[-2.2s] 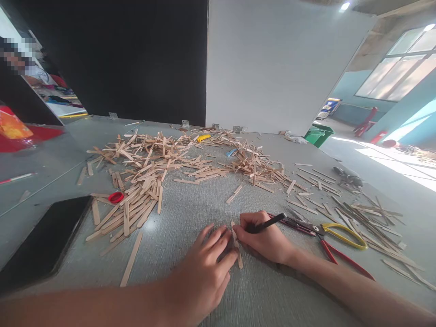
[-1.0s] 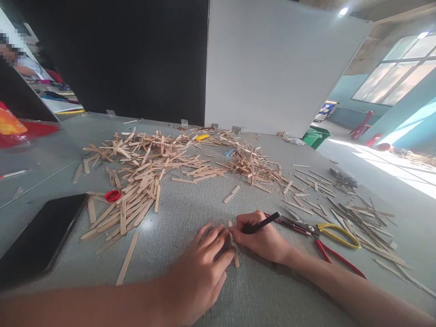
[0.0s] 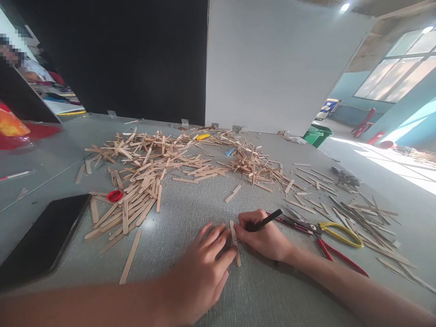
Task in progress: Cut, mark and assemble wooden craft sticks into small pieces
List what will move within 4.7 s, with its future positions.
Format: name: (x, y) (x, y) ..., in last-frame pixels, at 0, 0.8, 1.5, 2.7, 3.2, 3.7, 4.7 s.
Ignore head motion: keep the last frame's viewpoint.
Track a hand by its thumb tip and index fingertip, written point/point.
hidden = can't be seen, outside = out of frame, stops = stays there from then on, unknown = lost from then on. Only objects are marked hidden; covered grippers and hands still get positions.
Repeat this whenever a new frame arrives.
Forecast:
black pen: (264, 221) (270, 218) (270, 220) (269, 220) (273, 214) (267, 222) (268, 225)
left hand: (224, 262)/(236, 257) (215, 253)/(236, 254) (222, 252)/(230, 263) (229, 260)/(243, 263) (228, 258)/(239, 246) (232, 263)/(234, 253) (242, 280)/(244, 270)
right hand: (236, 228)/(251, 238) (233, 218)/(247, 231) (234, 220)/(247, 231) (232, 222)/(243, 229) (239, 209)/(249, 227) (231, 228)/(247, 237) (234, 227)/(249, 239)

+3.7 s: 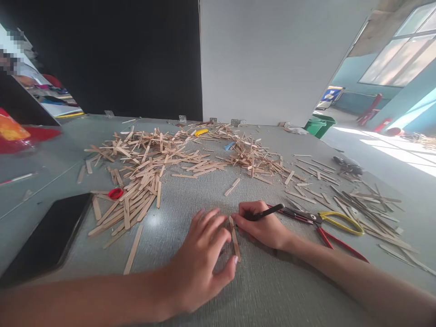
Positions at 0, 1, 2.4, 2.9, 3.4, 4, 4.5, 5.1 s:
left hand: (230, 253)/(232, 244) (239, 269)/(242, 260) (235, 268)/(241, 260) (234, 254)/(231, 216) (235, 254)/(229, 215) (234, 255)/(230, 222) (236, 255)/(230, 222) (238, 256)/(230, 221)

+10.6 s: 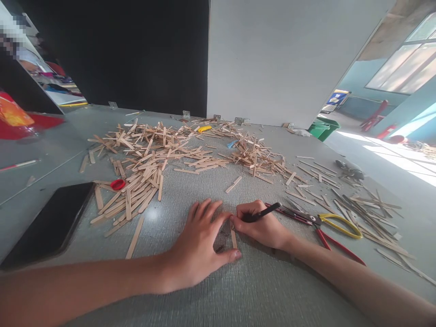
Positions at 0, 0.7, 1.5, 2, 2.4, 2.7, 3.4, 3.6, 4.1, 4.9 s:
wooden craft stick: (233, 234) (233, 234) (233, 234) (233, 234) (233, 233) (231, 231) (224, 219) (221, 217) (209, 201) (196, 178)
left hand: (236, 253)/(233, 219) (236, 252)/(233, 219) (236, 252)/(231, 221) (236, 252)/(232, 219) (236, 252)/(231, 215) (233, 249)/(229, 216) (204, 228)/(220, 222) (205, 224)/(212, 227) (189, 205)/(199, 207) (179, 177)/(185, 185)
right hand: (232, 220)/(249, 230) (233, 217)/(245, 227) (234, 218)/(248, 228) (233, 220)/(249, 229) (233, 216)/(247, 225) (232, 214)/(247, 225) (233, 206)/(247, 219) (232, 206)/(246, 220) (234, 206)/(247, 220) (235, 208)/(247, 220)

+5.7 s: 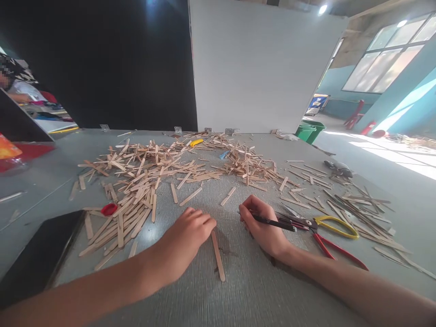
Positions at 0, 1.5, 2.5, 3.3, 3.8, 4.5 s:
black pen: (271, 223) (257, 226) (259, 226) (257, 227) (257, 226) (262, 220)
wooden craft stick: (218, 254) (228, 251) stops
left hand: (205, 232)/(211, 241) (235, 278)/(227, 235) (233, 277)/(226, 231) (236, 280)/(227, 236) (234, 279)/(227, 236) (234, 278)/(227, 232)
right hand: (238, 205)/(243, 217) (223, 230)/(238, 241) (225, 233)/(241, 242) (226, 233)/(242, 242) (227, 234)/(243, 241) (225, 227)/(239, 235)

